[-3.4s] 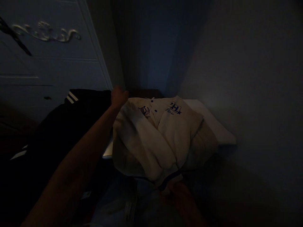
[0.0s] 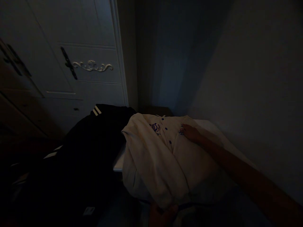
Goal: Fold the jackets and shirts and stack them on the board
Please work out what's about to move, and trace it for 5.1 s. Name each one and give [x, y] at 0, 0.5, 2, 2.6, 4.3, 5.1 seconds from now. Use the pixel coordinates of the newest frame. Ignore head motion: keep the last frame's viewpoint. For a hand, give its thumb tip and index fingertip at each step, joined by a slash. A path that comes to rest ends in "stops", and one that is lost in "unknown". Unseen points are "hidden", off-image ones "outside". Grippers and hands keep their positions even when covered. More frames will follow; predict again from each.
cream varsity jacket with blue trim: [170, 158] [170, 161] [168, 145] [177, 149] [172, 161] [174, 191]
left hand: [175, 205]/[166, 200] [152, 185]/[151, 183] [125, 140]/[111, 137] [141, 145]/[133, 135] [142, 201]/[139, 193] [121, 211]/[121, 209]
right hand: [181, 129]/[180, 126] [140, 116]/[142, 118] unknown

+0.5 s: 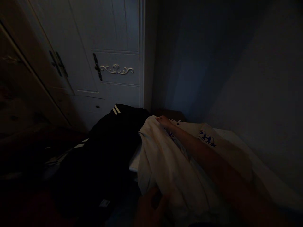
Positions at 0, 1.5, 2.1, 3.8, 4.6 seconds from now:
cream varsity jacket with blue trim: [187, 170] [186, 153] [193, 158] [187, 170] [190, 204]
left hand: [169, 193]/[167, 190] [143, 141]/[129, 136] [156, 147]/[149, 137] [154, 205]/[150, 197] [136, 211]/[135, 209]

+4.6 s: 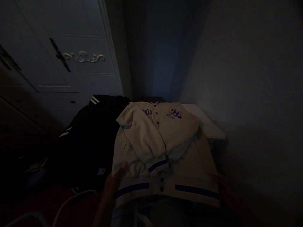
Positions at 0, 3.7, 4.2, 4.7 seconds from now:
cream varsity jacket with blue trim: [162, 151] hidden [163, 113] [159, 122]

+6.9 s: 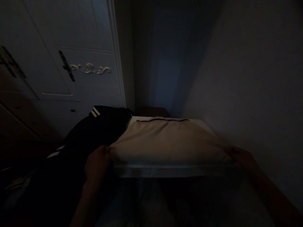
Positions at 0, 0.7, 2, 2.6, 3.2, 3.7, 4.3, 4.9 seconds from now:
left hand: [107, 149]/[108, 150] [133, 126]/[131, 126] [143, 113]/[141, 116] [149, 112]/[145, 113] [158, 123]/[157, 120] [154, 122]/[152, 118] [151, 122]/[150, 119] [163, 133]/[164, 127]
right hand: [225, 148]/[225, 150] [197, 127]/[200, 130] [191, 120]/[194, 122] [188, 117]/[191, 117] [175, 127]/[175, 123] [205, 134]/[207, 131] [222, 145]/[220, 149] [175, 133]/[174, 125]

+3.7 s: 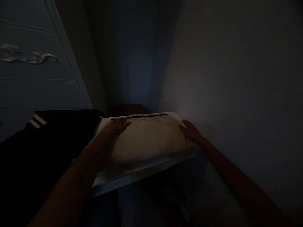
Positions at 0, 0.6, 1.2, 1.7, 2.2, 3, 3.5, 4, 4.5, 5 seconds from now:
cream varsity jacket with blue trim: [147, 139] [149, 139] [147, 140] [147, 140] [147, 140] [151, 144] [171, 145] [178, 145] [178, 146] [182, 144]
left hand: [130, 122]/[127, 118] [126, 122]/[124, 120] [140, 132]/[141, 126] [127, 126]/[124, 124] [112, 123]/[111, 124] [115, 167]/[107, 159] unknown
right hand: [179, 126]/[180, 123] [193, 132]/[192, 136] [151, 130]/[150, 122] [170, 132]/[167, 127] [176, 137]/[174, 132] [176, 127]/[181, 126] [198, 139]/[194, 142] [194, 165]/[192, 160] [193, 154]/[191, 150] [193, 169]/[189, 178]

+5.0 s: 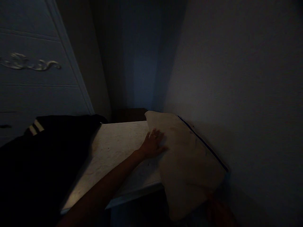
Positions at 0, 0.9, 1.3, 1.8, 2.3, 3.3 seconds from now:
cream varsity jacket with blue trim: [187, 163] [164, 152] stops
black jacket with white stripes: [40, 167] [40, 167] [40, 167] [40, 167] outside hidden
left hand: [166, 148]/[164, 135] [184, 180]/[181, 157] [170, 188]/[173, 172] [28, 206]/outside outside unknown

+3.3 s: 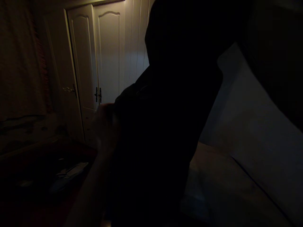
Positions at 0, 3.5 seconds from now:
black jacket with white stripes: [163, 120] [153, 174]
left hand: [114, 110]/[114, 105] [141, 133]/[139, 134]

